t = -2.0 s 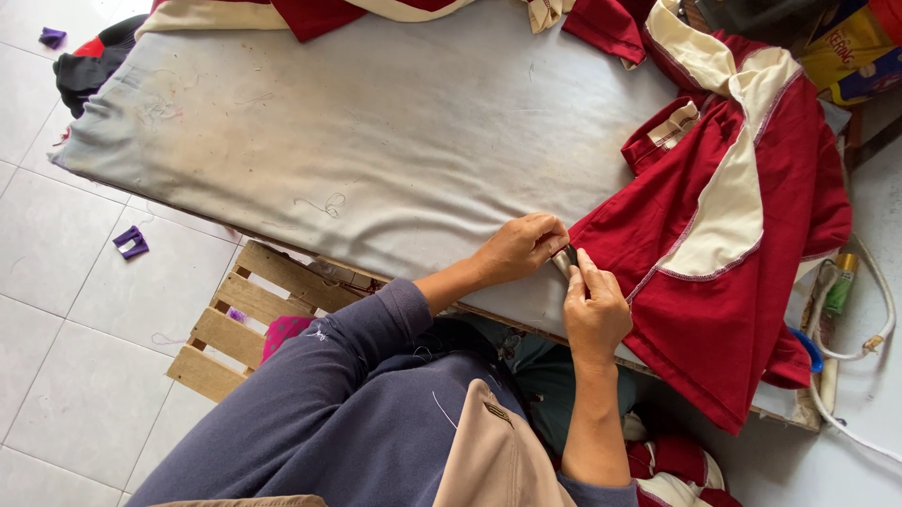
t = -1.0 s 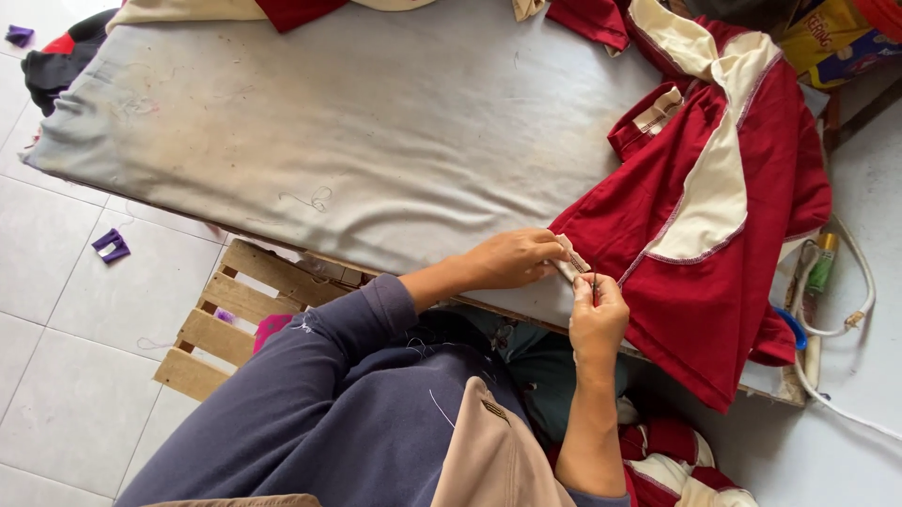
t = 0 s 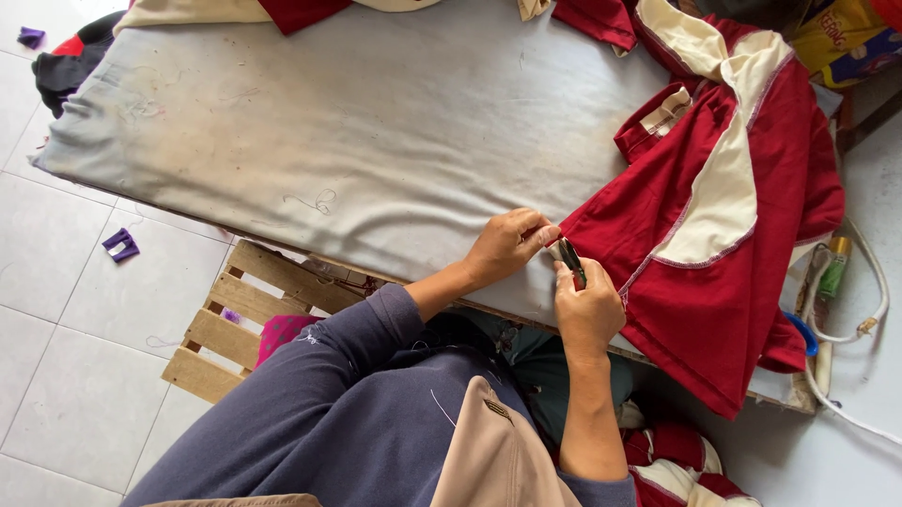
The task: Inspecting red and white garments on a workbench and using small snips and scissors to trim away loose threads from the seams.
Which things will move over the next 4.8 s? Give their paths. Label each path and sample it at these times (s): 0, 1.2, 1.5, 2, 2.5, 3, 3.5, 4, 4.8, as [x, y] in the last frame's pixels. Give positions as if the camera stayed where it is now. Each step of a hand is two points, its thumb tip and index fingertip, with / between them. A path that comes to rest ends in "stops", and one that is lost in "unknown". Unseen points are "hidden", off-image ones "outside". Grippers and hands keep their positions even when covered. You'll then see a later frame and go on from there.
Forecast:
red and cream shirt: [724, 200] [721, 209] [722, 209] [724, 210] [724, 215] stops
small black thread snips: [572, 262] [690, 323] [689, 322] [677, 320] [634, 314] [628, 313] [632, 310] [658, 322] [649, 350]
left hand: [556, 229]/[551, 232] [629, 283]/[623, 273] [617, 300]/[629, 291] [624, 291]/[622, 281] [624, 290]/[622, 282] [624, 290]/[624, 282] [626, 282]/[625, 277] [628, 280]/[624, 277] [591, 307]/[602, 296]
right hand: [557, 267]/[574, 265] [668, 314]/[657, 318] [667, 313]/[655, 319] [660, 310]/[649, 316] [624, 320]/[641, 310] [619, 316]/[631, 308] [619, 312]/[633, 303] [650, 310]/[659, 303] [624, 341]/[619, 342]

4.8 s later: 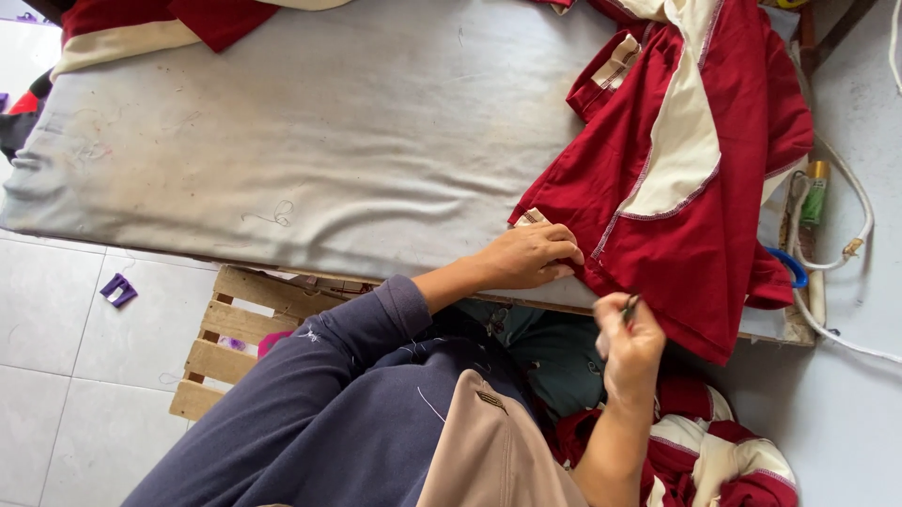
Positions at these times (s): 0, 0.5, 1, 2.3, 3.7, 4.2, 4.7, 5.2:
red and cream shirt: [686, 163] [685, 159] [681, 158] [692, 146] [612, 126] [606, 135] [616, 137] [634, 98]
small black thread snips: [630, 308] [622, 310] [640, 286] [697, 294] [630, 308] [646, 335] [681, 322] [654, 276]
left hand: [569, 275]/[577, 262] [579, 288]/[596, 271] [604, 236]/[604, 246] [614, 225]/[616, 197] [379, 66]/[379, 63] [380, 81]/[392, 75] [394, 81]/[404, 69] outside
right hand: [604, 304]/[599, 306] [614, 298]/[618, 294] [625, 264]/[620, 258] [685, 282]/[699, 289] [617, 290]/[616, 294] [622, 317]/[648, 327] [660, 310]/[660, 320] [633, 267]/[641, 260]

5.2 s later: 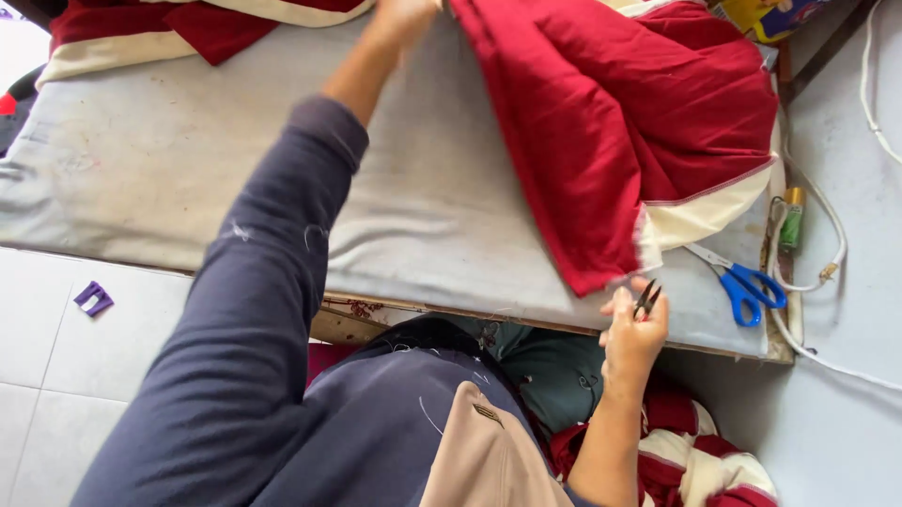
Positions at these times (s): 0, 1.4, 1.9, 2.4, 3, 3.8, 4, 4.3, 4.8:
red and cream shirt: [627, 127] [612, 119] [616, 114] [602, 114] [602, 108] stops
small black thread snips: [645, 300] [664, 280] [633, 268] [565, 288] [598, 252] [612, 259] [615, 253] [611, 248] [582, 253]
left hand: [455, 14]/outside [593, 261]/[575, 263] [559, 208]/[565, 210] [555, 209]/[556, 207] [552, 200]/[555, 201] [553, 217]/[559, 219] [576, 244]/[571, 229] [568, 238]/[560, 243] [552, 208]/[557, 205]
right hand: [625, 290]/[633, 283] [642, 270]/[634, 276] [617, 252]/[615, 253] [540, 281]/[532, 313] [576, 247]/[576, 248] [586, 246]/[586, 252] [591, 245]/[589, 252] [585, 237]/[585, 246] [576, 256]/[575, 257]

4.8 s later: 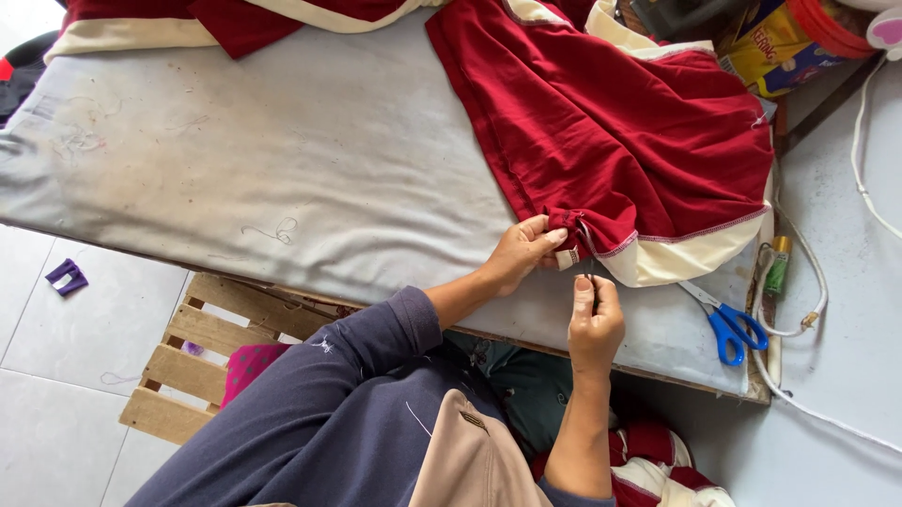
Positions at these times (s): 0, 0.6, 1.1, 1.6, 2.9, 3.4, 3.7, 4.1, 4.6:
small black thread snips: [591, 279] [589, 277] [592, 282] [619, 284] [629, 308] [629, 313] [630, 314] [589, 317] [674, 231]
left hand: [564, 232]/[568, 229] [572, 241]/[575, 238] [582, 243]/[580, 244] [581, 249]/[583, 252] [583, 311]/[581, 305] [574, 244]/[572, 226] [568, 222]/[535, 188] [540, 196]/[526, 129] [569, 293]/[603, 264]
right hand: [585, 281]/[582, 282] [581, 271]/[582, 278] [574, 280]/[557, 298] [599, 271]/[596, 271] [608, 291]/[607, 295] [605, 296]/[606, 298] [606, 301]/[612, 297] [566, 316]/[561, 295] [661, 235]/[661, 239]

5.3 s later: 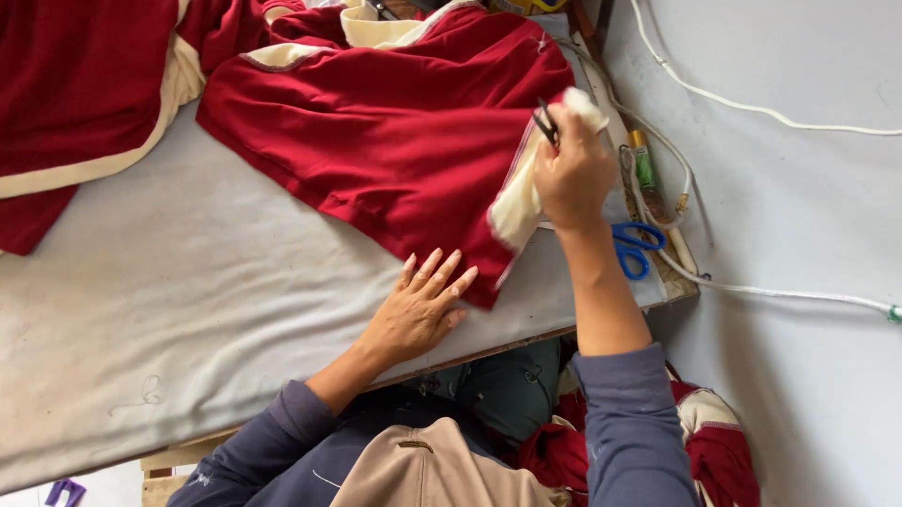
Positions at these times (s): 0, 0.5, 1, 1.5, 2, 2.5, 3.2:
small black thread snips: [547, 125] [627, 163] [622, 180] stops
small green bottle with yellow cap: [643, 161] [643, 161] [634, 157] [619, 203] [548, 296] [484, 380] [464, 409]
left hand: [466, 311]/[476, 271] [471, 313]/[480, 278] [470, 317]/[478, 281] [464, 315]/[468, 274] [463, 432]/[445, 411] [457, 389]/[463, 367] [441, 445]/[454, 412]
right hand: [551, 129]/[548, 105] [614, 176]/[637, 159] [632, 176]/[644, 176] [626, 223]/[625, 206] [466, 399]/[496, 400] [487, 351]/[473, 375] [473, 395]/[482, 371]

